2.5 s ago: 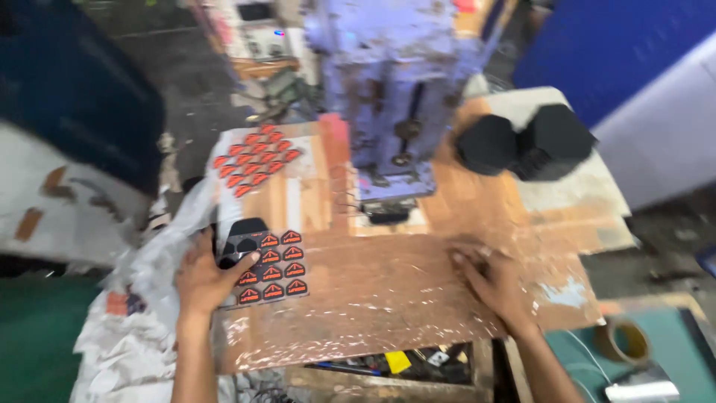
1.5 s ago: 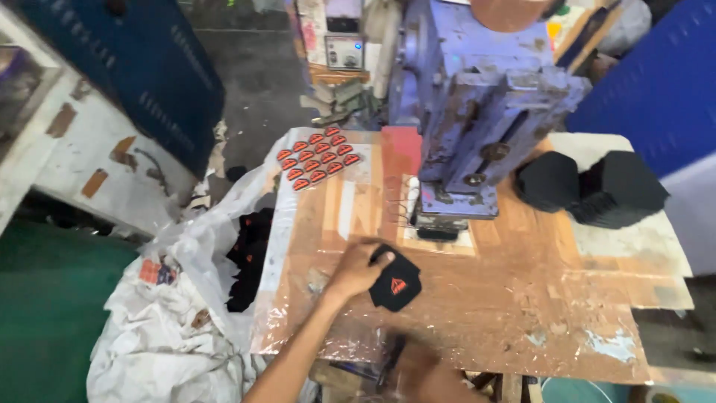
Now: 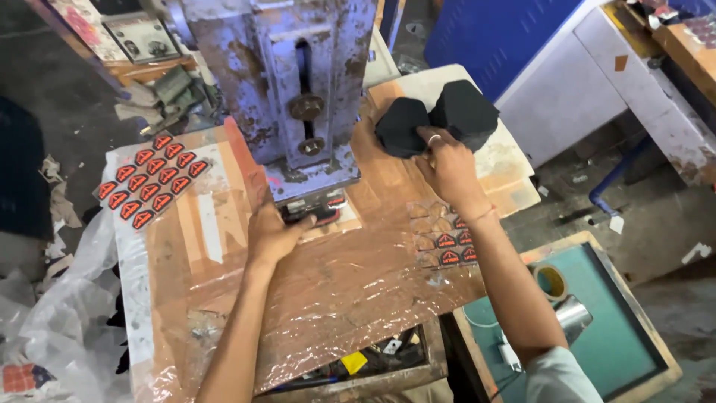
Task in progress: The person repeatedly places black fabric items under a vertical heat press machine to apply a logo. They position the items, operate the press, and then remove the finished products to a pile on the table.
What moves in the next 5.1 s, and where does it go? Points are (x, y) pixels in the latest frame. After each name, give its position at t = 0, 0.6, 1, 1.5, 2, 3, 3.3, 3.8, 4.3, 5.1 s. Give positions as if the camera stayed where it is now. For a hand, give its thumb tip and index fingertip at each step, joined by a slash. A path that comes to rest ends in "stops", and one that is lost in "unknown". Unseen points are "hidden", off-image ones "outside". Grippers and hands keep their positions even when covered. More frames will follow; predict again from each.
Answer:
clear sheet with many orange logos: (445, 235) (445, 235) (445, 235) (445, 235) (463, 231) (327, 203) (326, 205) stops
clear sheet with few orange logos: (319, 206) (161, 288) stops
black fabric piece: (313, 215) (175, 296) stops
black fabric piece: (403, 125) (337, 245) (310, 209) (313, 212) stops
left hand: (310, 215)/(287, 177) (178, 341)/(71, 303) (315, 244)/(293, 208) (318, 249)/(298, 217) (315, 252)/(302, 221) (315, 254)/(298, 221) (316, 254)/(299, 221) (316, 255)/(299, 222) (316, 255)/(299, 225) (261, 251)/(234, 221)
right hand: (417, 157)/(422, 126) (377, 301)/(367, 271) (332, 255)/(333, 209) (336, 248)/(334, 214) (510, 239)/(512, 238) (375, 195)/(367, 178) (370, 197)/(368, 176) (371, 199)/(368, 176) (370, 200)/(368, 178) (383, 221)/(378, 201)

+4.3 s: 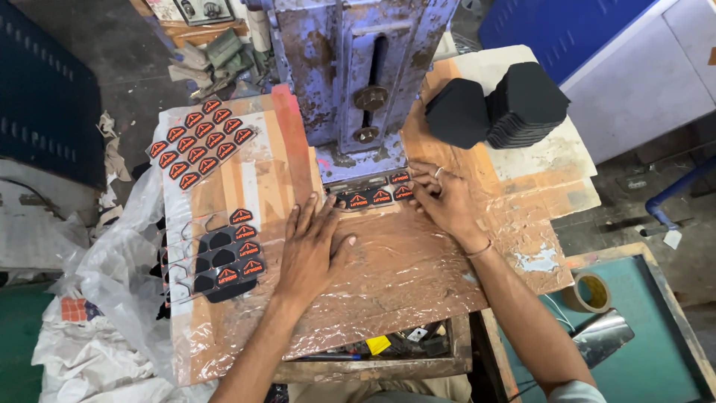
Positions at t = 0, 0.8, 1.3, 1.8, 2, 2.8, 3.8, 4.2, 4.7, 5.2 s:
clear sheet with many orange logos: (370, 193) (372, 196) (372, 196) (372, 196) (372, 196) (372, 196) (322, 218) (221, 255) (209, 263) (209, 263)
clear sheet with few orange logos: (213, 255) (213, 255) (285, 298) (322, 270) (322, 285) (452, 233) (491, 235) (491, 235) (491, 235) (476, 231)
black fabric piece: (225, 265) (225, 265) (278, 312) (326, 273) (331, 274) (206, 273) hidden hidden hidden hidden
black fabric piece: (360, 198) (358, 199) (358, 199) (358, 199) (358, 199) (358, 199) (294, 209) (196, 256) (181, 267) (181, 267)
black fabric piece: hidden hidden hidden hidden hidden hidden (458, 112) (377, 230) (353, 196) (355, 194)
left hand: (351, 239)/(337, 206) (298, 229)/(274, 195) (273, 291)/(248, 274) (313, 224)/(327, 225) (339, 248)/(327, 258) (228, 276)/(229, 251) (304, 221)/(267, 179) (229, 261)/(161, 234) (348, 232)/(332, 196) (348, 234)/(336, 199)
right hand: (411, 188)/(412, 163) (423, 211)/(422, 189) (368, 303)/(365, 270) (351, 253)/(346, 243) (356, 253)/(349, 245) (487, 253)/(488, 224) (468, 155)/(472, 128) (384, 311)/(387, 257) (374, 231)/(372, 189) (469, 221)/(494, 205)

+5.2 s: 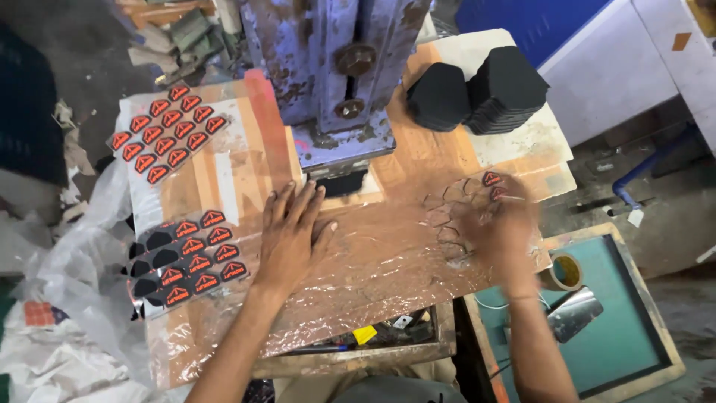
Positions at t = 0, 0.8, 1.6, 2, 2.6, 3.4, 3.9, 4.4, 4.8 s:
clear sheet with many orange logos: (186, 261) (186, 261) (186, 261) (186, 261) (176, 307) (369, 394) (439, 210) (475, 208) (473, 214)
clear sheet with few orange logos: (464, 215) (318, 223) (313, 209) (315, 212) (312, 206) (312, 206) (312, 206) (316, 218) (289, 236)
black fabric piece: (157, 266) (157, 266) (157, 266) (157, 266) (143, 324) (326, 259) (140, 280) hidden hidden
black fabric piece: (339, 184) (341, 177) (338, 187) (338, 188) (338, 186) (338, 186) (338, 186) (334, 183) (280, 175)
left hand: (334, 225)/(319, 189) (333, 228)/(319, 187) (323, 225)/(320, 190) (324, 225)/(322, 192) (168, 302)/(137, 287) (332, 230)/(321, 250) (179, 275)/(165, 257) (335, 184)/(309, 143) (302, 205)/(292, 174)
right hand: (456, 205)/(480, 189) (361, 225)/(354, 196) (354, 212)/(356, 185) (354, 212)/(357, 186) (393, 282)/(388, 253) (389, 363)/(381, 362) (471, 212)/(475, 197) (506, 207)/(517, 187) (442, 127)/(447, 97)

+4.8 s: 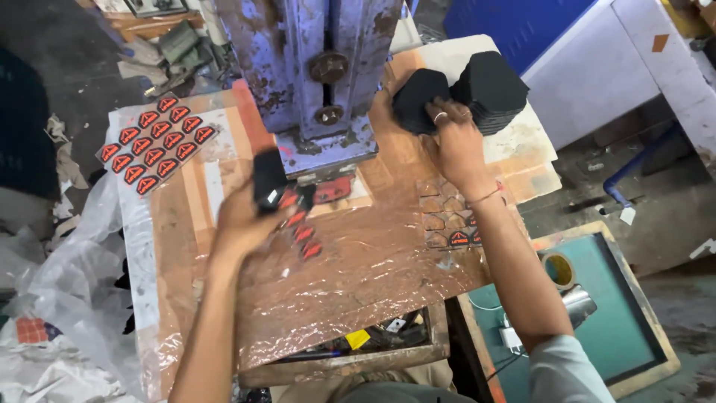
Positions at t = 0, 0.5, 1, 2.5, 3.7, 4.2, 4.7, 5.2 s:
clear sheet with many orange logos: (450, 215) (450, 215) (450, 215) (470, 231) (356, 169) (360, 168) stops
clear sheet with few orange logos: (280, 241) (244, 305) (191, 296) (191, 296) (191, 296) (191, 296) (167, 337) (311, 298)
black fabric piece: (271, 181) (242, 238) (215, 237) (215, 237) (215, 237) (215, 237) (130, 302) (305, 243)
black fabric piece: (421, 101) (394, 181) (325, 190) stops
left hand: (292, 211)/(282, 181) (250, 272)/(242, 275) (311, 219)/(281, 172) (328, 231)/(315, 196) (330, 227)/(308, 188) (327, 232)/(306, 192) (141, 303)/(121, 281) (313, 235)/(303, 236)
right hand: (425, 136)/(429, 107) (432, 226)/(424, 207) (338, 239)/(341, 190) (512, 238)/(515, 228) (369, 165)/(368, 150) (372, 169)/(372, 149) (399, 260)/(390, 247) (326, 282)/(324, 272)

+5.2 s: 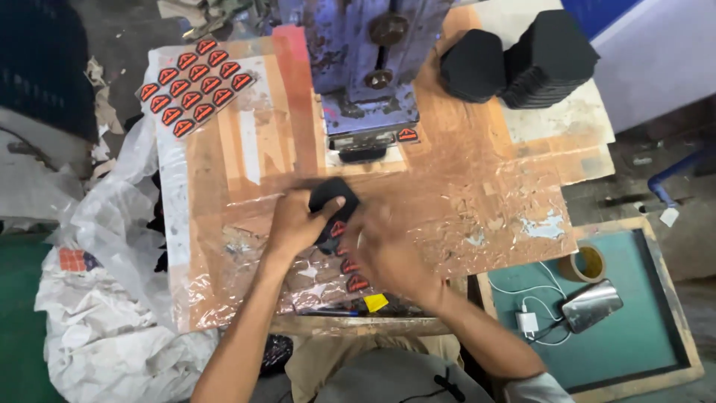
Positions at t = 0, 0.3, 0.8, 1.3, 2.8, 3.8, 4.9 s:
clear sheet with many orange logos: (401, 137) (401, 137) (401, 137) (395, 137) (219, 213) stops
clear sheet with few orange logos: (333, 266) (374, 279) (472, 193) (500, 194) (500, 194) (430, 198) (331, 163)
black fabric piece: (364, 152) (364, 152) (364, 152) (364, 153) (202, 235) stops
left hand: (340, 203)/(330, 204) (336, 205)/(333, 178) (132, 249)/(91, 247) (358, 151)/(333, 106) (355, 194)/(345, 155) (355, 199)/(343, 159) (352, 198)/(341, 160)
right hand: (351, 253)/(349, 243) (410, 258)/(407, 254) (522, 179)/(535, 161) (538, 167)/(561, 147) (380, 194)/(382, 155) (448, 220)/(439, 199) (376, 175)/(380, 155)

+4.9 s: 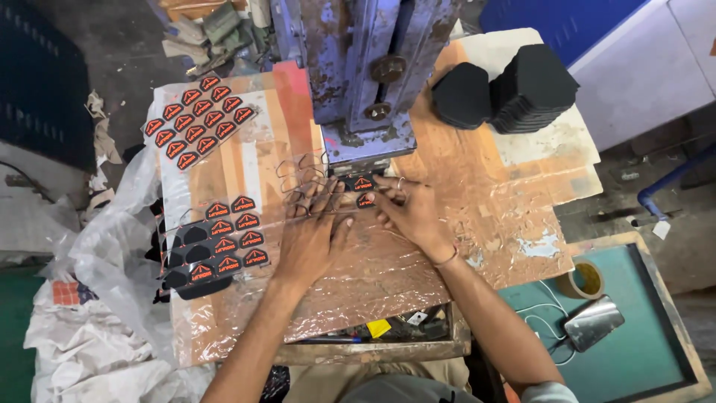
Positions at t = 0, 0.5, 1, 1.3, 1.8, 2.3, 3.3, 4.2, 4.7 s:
clear sheet with many orange logos: (217, 240) (217, 240) (178, 271) (323, 234) (364, 387) (459, 198) (495, 212) stops
clear sheet with few orange logos: (328, 188) (333, 188) (326, 182) (326, 182) (326, 182) (326, 182) (320, 202) (215, 273) (215, 273)
black fabric piece: (199, 263) (199, 263) (165, 299) (311, 252) (328, 249) (185, 250) hidden hidden hidden
black fabric piece: (356, 182) (360, 184) (358, 176) (358, 176) (358, 176) (358, 176) (318, 156) (227, 230) (227, 230)
black fabric piece: hidden hidden hidden hidden hidden hidden (460, 98) (362, 177) (360, 174)
left hand: (349, 221)/(338, 184) (351, 222)/(340, 185) (173, 257)/(145, 244) (317, 235)/(294, 219) (327, 213)/(336, 228) (230, 257)/(223, 235) (335, 184)/(319, 139) (334, 208)/(309, 161) (354, 217)/(342, 178)
right hand: (372, 198)/(375, 177) (376, 201)/(375, 182) (406, 273)/(400, 241) (355, 245)/(352, 232) (392, 367)/(381, 363) (492, 220)/(497, 204) (468, 137)/(471, 109) (379, 234)/(381, 183) (380, 212)/(379, 174)

